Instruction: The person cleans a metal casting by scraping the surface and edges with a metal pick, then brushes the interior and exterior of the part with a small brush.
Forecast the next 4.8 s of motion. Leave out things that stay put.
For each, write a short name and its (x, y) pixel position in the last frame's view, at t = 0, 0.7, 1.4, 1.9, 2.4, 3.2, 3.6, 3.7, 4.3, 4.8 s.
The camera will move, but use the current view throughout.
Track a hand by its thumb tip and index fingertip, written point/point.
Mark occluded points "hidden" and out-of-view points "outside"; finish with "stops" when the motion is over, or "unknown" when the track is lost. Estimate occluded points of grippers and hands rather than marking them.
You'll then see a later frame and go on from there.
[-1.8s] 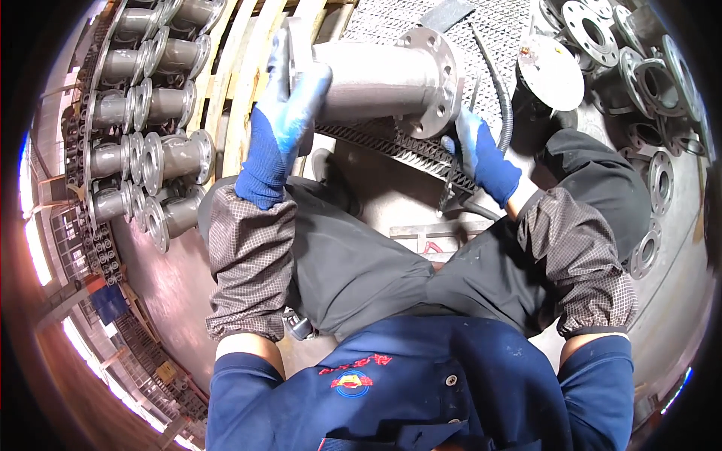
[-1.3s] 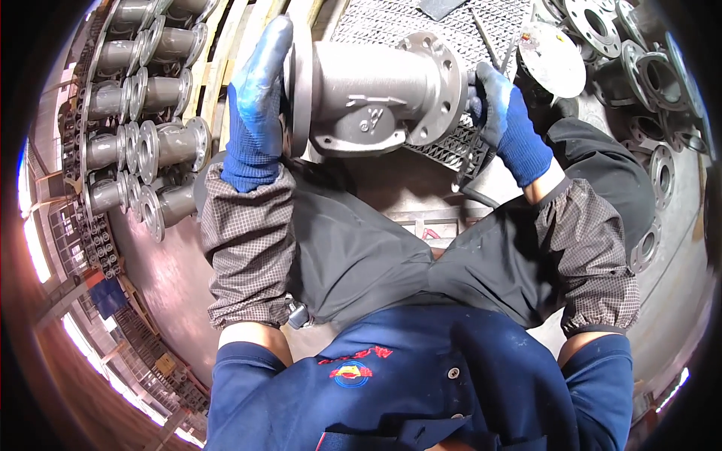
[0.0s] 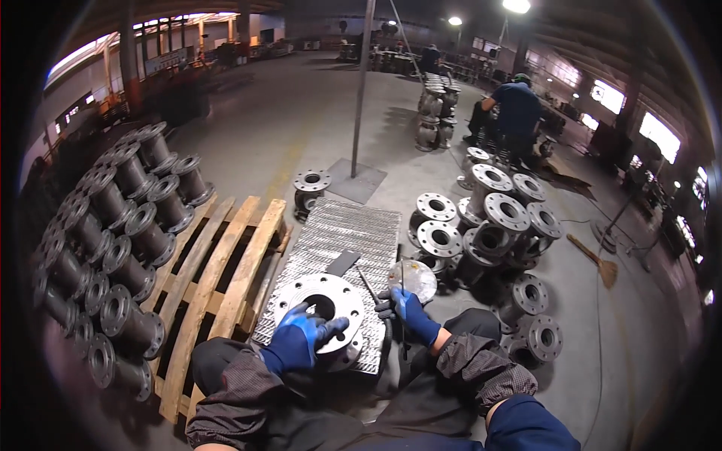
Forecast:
grey flanged valve casting: (320, 321) (306, 322) (315, 311) (314, 316) (302, 325) (309, 322) (294, 329) (287, 324) (271, 305) (275, 318)
thin metal scraper blade: (403, 302) (352, 299) (377, 303) (373, 319) (361, 308) (363, 289) (351, 305) (346, 321) (349, 286) (346, 300)
left hand: (336, 347)/(346, 325) (272, 306)/(284, 313) (323, 286)/(313, 277) (284, 302)/(279, 294) (267, 324)/(269, 313) (262, 310)/(266, 307) (268, 295)/(267, 290) (269, 284)/(269, 282) (318, 345)/(310, 312) (289, 340)/(305, 317)
right hand: (392, 287)/(379, 296) (333, 282)/(334, 296) (363, 288)/(354, 295) (360, 302)/(351, 306) (346, 297)/(345, 310) (355, 275)/(352, 267) (341, 301)/(332, 295) (339, 318)/(324, 307) (345, 289)/(336, 279) (352, 307)/(327, 293)

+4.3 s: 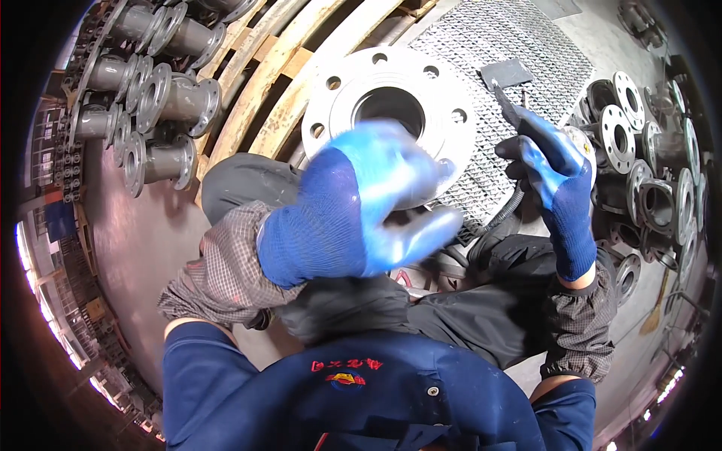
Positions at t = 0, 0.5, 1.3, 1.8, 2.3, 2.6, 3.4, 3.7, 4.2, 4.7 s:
grey flanged valve casting: (389, 118) (386, 136) stops
thin metal scraper blade: (530, 141) (516, 161) (530, 193) (530, 191) (533, 192) (528, 189) (531, 188) (532, 185) (539, 180) (559, 161)
left hand: (441, 236)/(460, 170) (393, 174)/(440, 153) (392, 188)/(436, 156) (392, 189)/(435, 155) (394, 179)/(439, 156) (392, 193)/(420, 162) (395, 174)/(444, 155) (394, 177)/(441, 158) (385, 187)/(436, 160) (398, 183)/(426, 164)
right hand: (524, 142)/(516, 114) (514, 174)/(494, 132) (512, 176)/(486, 137) (513, 174)/(487, 136) (517, 180)/(489, 142) (510, 175)/(488, 144) (515, 168)/(486, 138) (516, 170)/(486, 141) (517, 159)/(486, 129) (516, 140)/(501, 127)

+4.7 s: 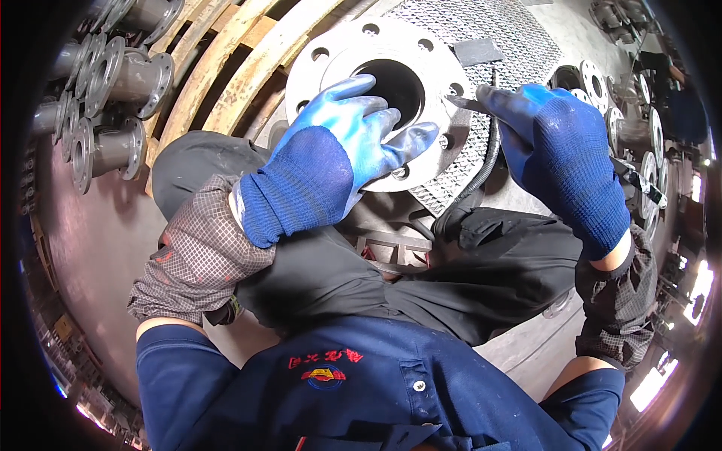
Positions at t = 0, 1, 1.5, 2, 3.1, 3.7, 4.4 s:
grey flanged valve casting: (378, 104) (379, 102) (377, 103) (381, 98) (168, 18) (191, 0) (191, 0)
thin metal scraper blade: (553, 138) (557, 151) (530, 137) (478, 157) hidden (377, 66) (437, 214)
silver mesh-topped work table: (472, 73) (472, 73) (472, 73) (472, 73) (472, 73) (472, 73) (443, 65)
left hand: (385, 154)/(415, 134) (374, 154)/(422, 130) (351, 112)/(356, 90) (300, 50)/(298, 32) (125, 13)/(125, 15) outside (355, 141)/(339, 171)
right hand: (512, 115)/(496, 101) (509, 130)/(493, 120) (536, 111)/(512, 97) (478, 135)/(458, 122) outside (353, 24)/(340, 45) (437, 184)/(421, 204)

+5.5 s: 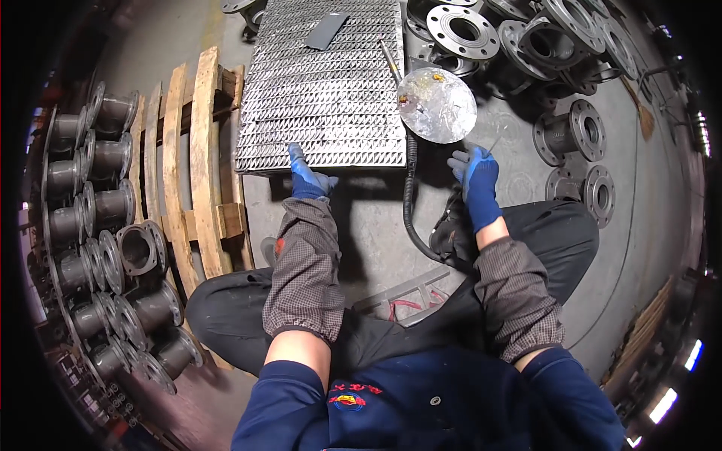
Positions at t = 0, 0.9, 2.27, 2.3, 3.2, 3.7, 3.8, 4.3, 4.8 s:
grey flanged valve casting: (553, 39) (553, 39) (553, 39) (553, 39) (553, 39) (549, 36) (544, 49) (500, 26) (297, 99)
thin metal scraper blade: (476, 175) (457, 143) (460, 149) (463, 150) (547, 148) (564, 84) (567, 78) (528, 33) (364, 39)
silver mesh-topped work table: (322, 73) (293, 29) stops
can with round stained lid: (437, 106) (443, 112) (434, 101) (437, 102) (490, 97) stops
pencil air grinder with black hose: (391, 64) (391, 64) (388, 71) (392, 71) (311, 74) (364, 69) (364, 69) (364, 69) hidden
low metal stool with red straps: (408, 299) (418, 288) (387, 254) stops
left hand: (290, 142)/(311, 142) (442, 304)/(426, 311) (397, 68)/(379, 83) (406, 64)/(381, 76) (316, 63)/(305, 63) (559, 14)/(576, 10) (568, 30)/(568, 27) outside (315, 111)/(296, 84)
right hand: (474, 145)/(464, 141) (439, 123)/(463, 135) (458, 139)/(462, 126) (459, 141)/(463, 126) (562, 121)/(556, 115) (590, 57)/(578, 53) (591, 55)/(580, 53) outside/(552, 1) (338, 51)/(328, 40)

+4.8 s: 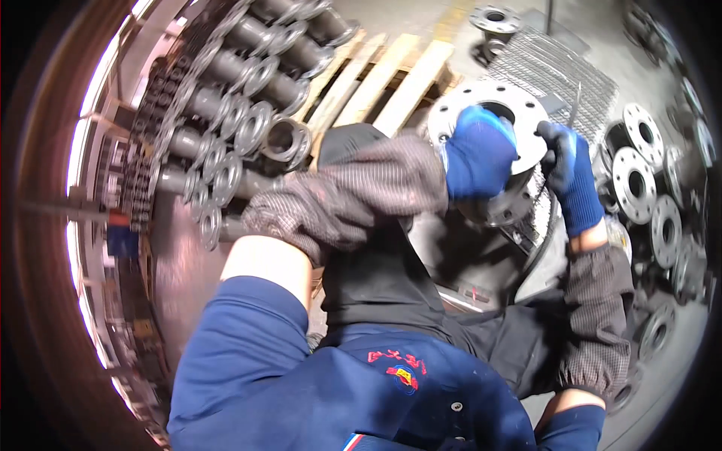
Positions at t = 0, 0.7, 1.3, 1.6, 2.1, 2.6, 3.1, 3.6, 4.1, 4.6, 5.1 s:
grey flanged valve casting: (491, 147) (481, 149) (488, 165) (509, 176) (512, 181) (511, 179) (518, 193) (528, 188) (484, 161) (483, 134) (486, 141)
thin metal scraper blade: (561, 147) (556, 168) (575, 175) (604, 228) (612, 241) (609, 246) (591, 225) (613, 192) (548, 148) (555, 122) (542, 207)
left hand: (501, 170)/(501, 141) (409, 82)/(416, 89) (463, 109)/(464, 121) (487, 115)/(485, 133) (496, 118)/(495, 131) (496, 122)/(497, 128) (502, 134)/(500, 131) (493, 156)/(505, 133) (439, 126)/(456, 122) (470, 171)/(459, 97) (441, 149)/(433, 94)
right hand: (540, 142)/(539, 128) (543, 137)/(535, 148) (568, 151)/(562, 138) (584, 205)/(587, 187) (576, 222)/(579, 207) (577, 228)/(581, 214) (585, 217)/(584, 186) (593, 192)/(598, 164) (525, 125)/(525, 115) (540, 105)/(521, 78) (545, 168)/(534, 167)

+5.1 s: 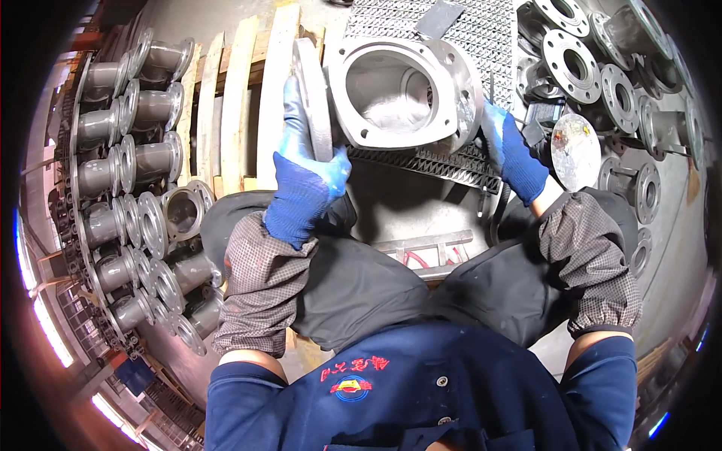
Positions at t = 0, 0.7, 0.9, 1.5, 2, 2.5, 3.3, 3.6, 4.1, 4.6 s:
grey flanged valve casting: (389, 96) (372, 129) (372, 122) (388, 90) (374, 123) (380, 126) stops
thin metal scraper blade: (489, 141) (480, 158) (482, 150) (484, 151) (486, 157) (503, 235) (472, 165) (467, 166) (469, 170) (471, 173)
left hand: (345, 145)/(301, 82) (309, 146)/(282, 103) (315, 137)/(287, 102) (333, 85)/(317, 37) (305, 127)/(316, 100) (317, 141)/(319, 102) (327, 145)/(329, 121) (319, 145)/(314, 119) (330, 155)/(327, 127) (324, 149)/(327, 128)
right hand: (476, 98)/(458, 98) (463, 119)/(447, 119) (465, 105)/(451, 106) (476, 101)/(458, 105) (468, 112)/(460, 118) (496, 197)/(475, 204) (463, 168)/(454, 140) (463, 165)/(452, 135) (459, 165)/(448, 134) (462, 175)/(449, 141)

